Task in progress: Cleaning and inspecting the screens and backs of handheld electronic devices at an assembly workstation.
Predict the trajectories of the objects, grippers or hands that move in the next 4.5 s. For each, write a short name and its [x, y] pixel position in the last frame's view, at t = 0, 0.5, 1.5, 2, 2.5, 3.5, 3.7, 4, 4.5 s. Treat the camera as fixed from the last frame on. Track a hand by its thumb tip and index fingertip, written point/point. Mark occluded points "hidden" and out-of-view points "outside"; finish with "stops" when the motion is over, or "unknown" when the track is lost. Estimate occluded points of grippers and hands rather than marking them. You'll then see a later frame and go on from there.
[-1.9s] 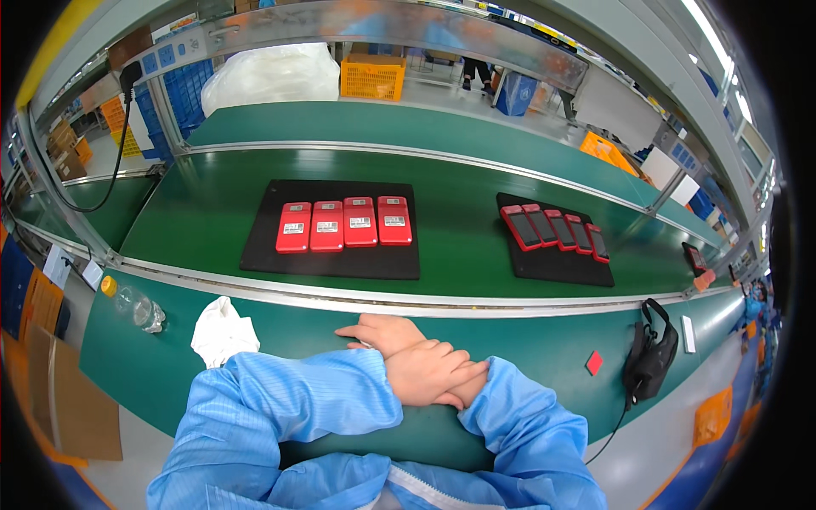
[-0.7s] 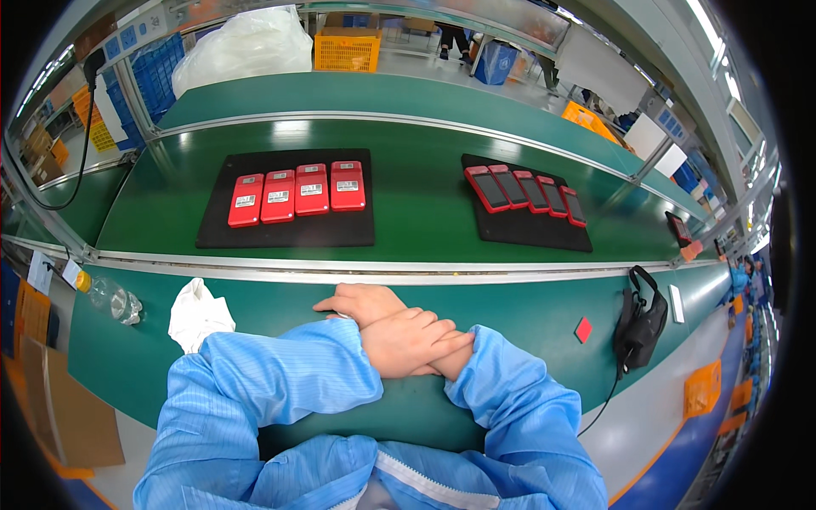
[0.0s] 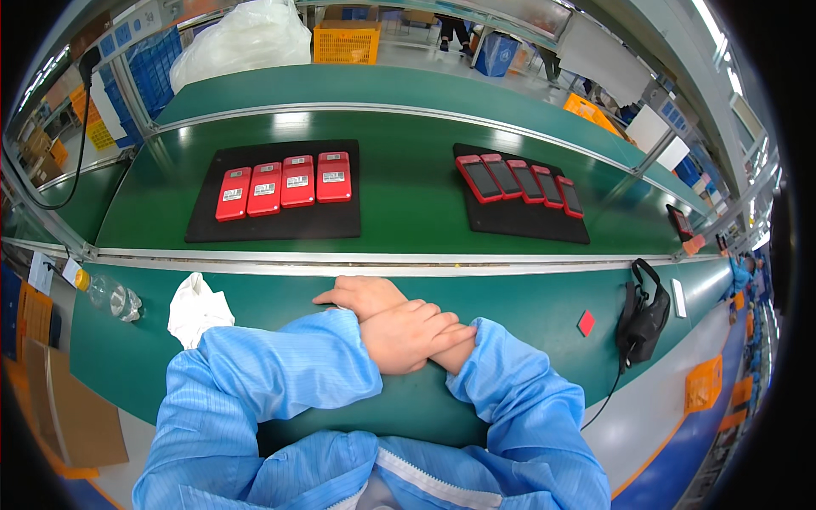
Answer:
left hand: [423, 357]/[472, 327] [438, 348]/[482, 325] unknown
right hand: [337, 320]/[321, 301] [349, 319]/[328, 300] [362, 319]/[351, 302] [371, 317]/[360, 300] unknown

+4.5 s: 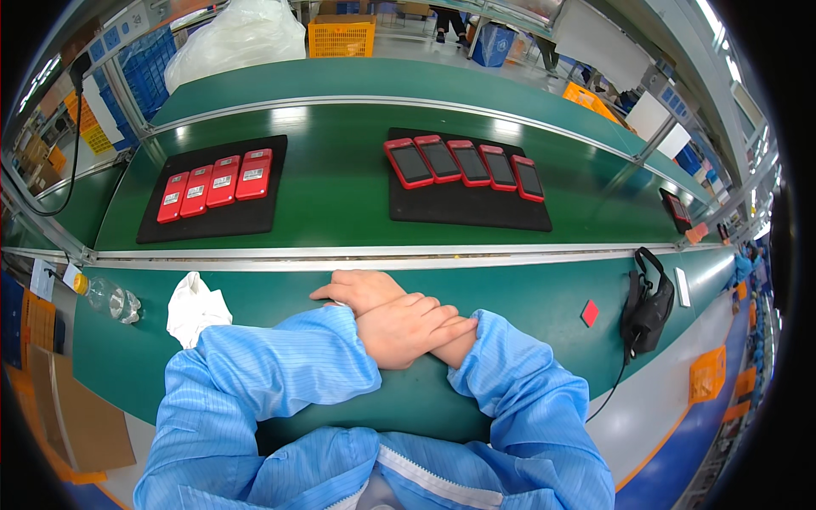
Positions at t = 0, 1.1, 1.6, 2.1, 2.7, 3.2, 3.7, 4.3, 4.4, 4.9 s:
left hand: [427, 341]/[474, 315] [444, 338]/[492, 313] unknown
right hand: [330, 311]/[316, 294] [349, 309]/[335, 294] [358, 309]/[344, 293] unknown

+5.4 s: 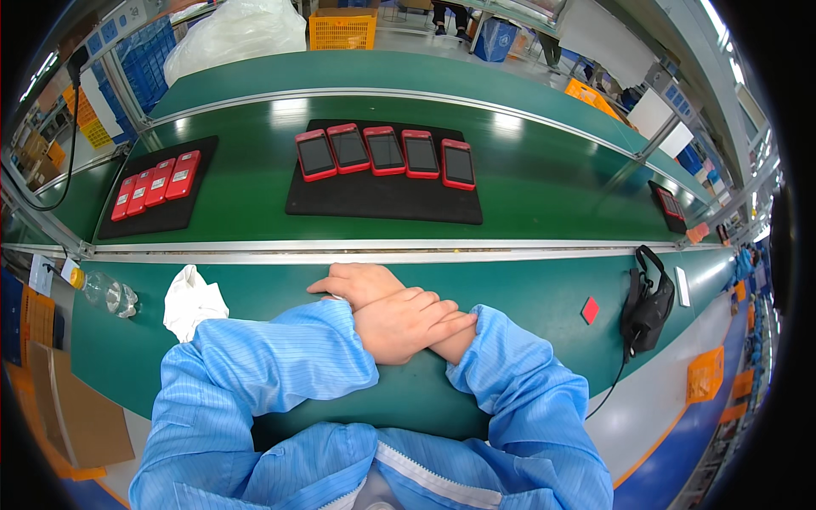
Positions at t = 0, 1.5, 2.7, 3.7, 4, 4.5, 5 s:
black tray mat: [384, 195] [240, 189] [207, 371] stops
red handheld device: [315, 154] hidden [128, 320] [150, 310] [157, 308] [149, 309] [181, 310]
red handheld device: [348, 148] [348, 148] [348, 148] [348, 148] [216, 331] [198, 332] [191, 312]
red handheld device: [384, 150] [384, 150] [384, 150] [384, 150] [384, 150] [384, 150] [270, 297]
red handheld device: [420, 154] [420, 154] [420, 154] [420, 154] [265, 317] [287, 318] [269, 312]
red handheld device: [458, 164] hidden [266, 339] [220, 323] [215, 323] stops
small white wiping cloth: hidden [298, 257] [272, 344] [244, 340] [241, 379] [250, 377] [248, 376]
right hand: [329, 306]/[316, 290] [289, 208]/[290, 202] [270, 373]/[248, 297] [240, 346]/[229, 289] [224, 339]/[244, 309] [210, 324]/[239, 301] [204, 332]/[237, 304]

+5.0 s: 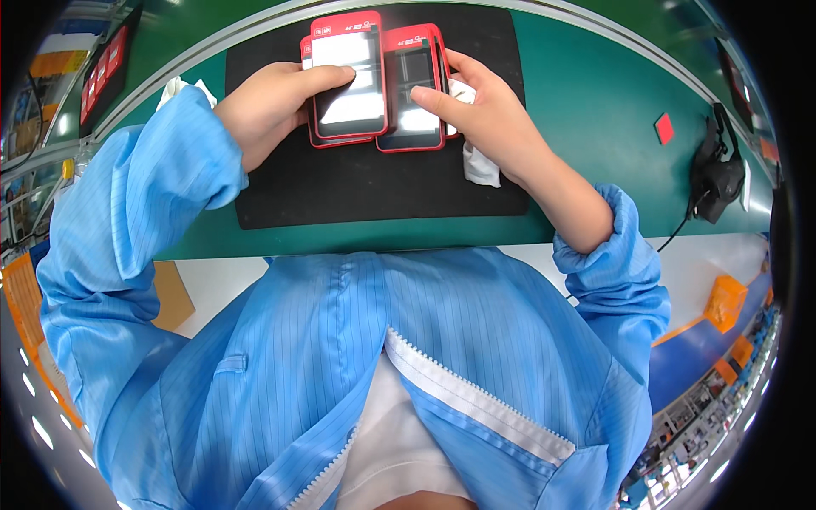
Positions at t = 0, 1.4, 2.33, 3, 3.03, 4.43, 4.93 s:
red handheld device: [349, 76] [405, 161] [407, 167] [386, 152] [385, 151] [456, 127] [347, 118]
red handheld device: [310, 102] [409, 131] [412, 137] [392, 118] [392, 117] [462, 106] [377, 103]
red handheld device: [437, 57] [396, 24] [383, 26] [388, 15] [392, 15] [464, 24] [425, 53]
red handheld device: [433, 76] [398, 56] [380, 65] [392, 40] [395, 40] [460, 48] [409, 68]
red handheld device: [411, 92] [404, 90] [406, 97] [390, 75] [392, 74] [460, 75] [395, 83]
small white wiping cloth: [477, 150] [466, 67] [377, 31] [531, 100] [540, 101] hidden [492, 93]
left hand: [353, 69]/[345, 79] [410, 169]/[364, 40] [413, 172]/[379, 43] [391, 130]/[393, 17] [374, 128]/[378, 15] [456, 111]/outside [331, 171]/[388, 115]
right hand: [409, 95]/[431, 58] [479, 44]/[458, 5] [403, 52]/[380, 26] [556, 64]/[536, 41] [575, 62]/[553, 38] [528, 89]/[501, 54] [479, 79]/[494, 31]

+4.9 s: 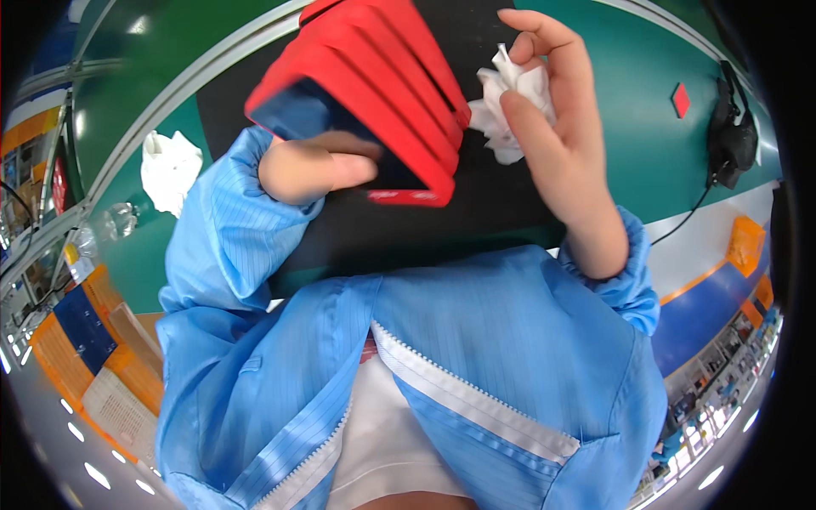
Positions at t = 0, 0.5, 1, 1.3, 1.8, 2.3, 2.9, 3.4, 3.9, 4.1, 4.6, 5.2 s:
red handheld device: [347, 138] [338, 185] [397, 212] [400, 211] [395, 190] [346, 140] [285, 147] [227, 134] [227, 134] [232, 146] [244, 173] [239, 182]
red handheld device: [376, 112] [377, 177] [398, 180] [397, 177] [398, 165] [375, 123] [370, 128] [337, 150] [261, 117] [256, 110] [283, 140] [283, 140]
red handheld device: [421, 51] [465, 174] [412, 74] [396, 73] [437, 84] [415, 47] [504, 96] [504, 96] [504, 96] [507, 90] [506, 70] [481, 63]
red handheld device: [405, 70] [442, 170] [400, 110] [395, 108] [421, 112] [392, 70] [431, 63] [435, 93] [414, 69] stops
red handheld device: [393, 89] [411, 169] [395, 145] [391, 143] [406, 139] [388, 99] [416, 100] [389, 119] [390, 128] [379, 135] [344, 110] [344, 110]
small white wiping cloth: [510, 102] [336, 55] [463, 187] [462, 184] [460, 178] [481, 168] [588, 166] [577, 137] [563, 107] [556, 145] [553, 133] [254, 142]
left hand: [341, 194]/[392, 130] [408, 225]/[457, 95] [417, 217]/[369, 38] [413, 222]/[369, 49] [381, 155]/[451, 32] [354, 159]/[314, 58] [267, 144]/[216, 49] [350, 171]/[343, 32] [396, 167]/[383, 23] [390, 178]/[391, 26] [278, 231]/[201, 120] [267, 235]/[195, 116]
right hand: [494, 88]/[501, 22] [384, 23]/[339, 40] [527, 70]/[477, 34] [479, 81]/[431, 43] [399, 156]/[447, 65] [428, 108]/[447, 78] [553, 125]/[564, 50] [473, 143]/[381, 24] [535, 155]/[521, 5] [525, 172]/[529, 64] [522, 149]/[528, 52] [293, 138]/[231, 145]

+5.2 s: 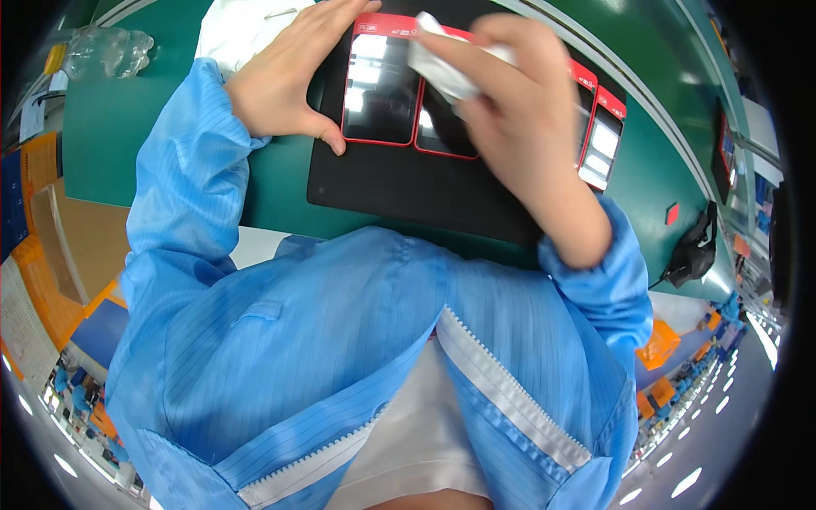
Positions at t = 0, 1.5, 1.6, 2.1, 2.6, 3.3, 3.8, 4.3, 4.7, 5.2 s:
red handheld device: [381, 83] [381, 83] [381, 83] [381, 83] [381, 83] [381, 83] [381, 83] [385, 58] [364, 66] [405, 74]
red handheld device: [603, 140] [603, 140] [603, 140] [603, 140] [603, 140] [603, 140] [603, 140] [580, 142] [614, 146] [602, 146]
small white wiping cloth: [444, 61] [390, 41] [410, 103] [408, 134] [366, 137] [560, 208] [627, 187] [598, 155] [635, 180] [638, 195]
left hand: [341, 158]/outside [353, 151]/outside [360, 149]/[356, 0] unknown
right hand: [471, 86]/[433, 46] [426, 72]/[396, 38] [442, 131]/[422, 106] [450, 160]/[421, 133] [403, 163]/[373, 135] [590, 216]/[580, 192] [625, 153]/[640, 124] [575, 193]/[579, 87] [597, 198]/[637, 123] [593, 204]/[647, 129]

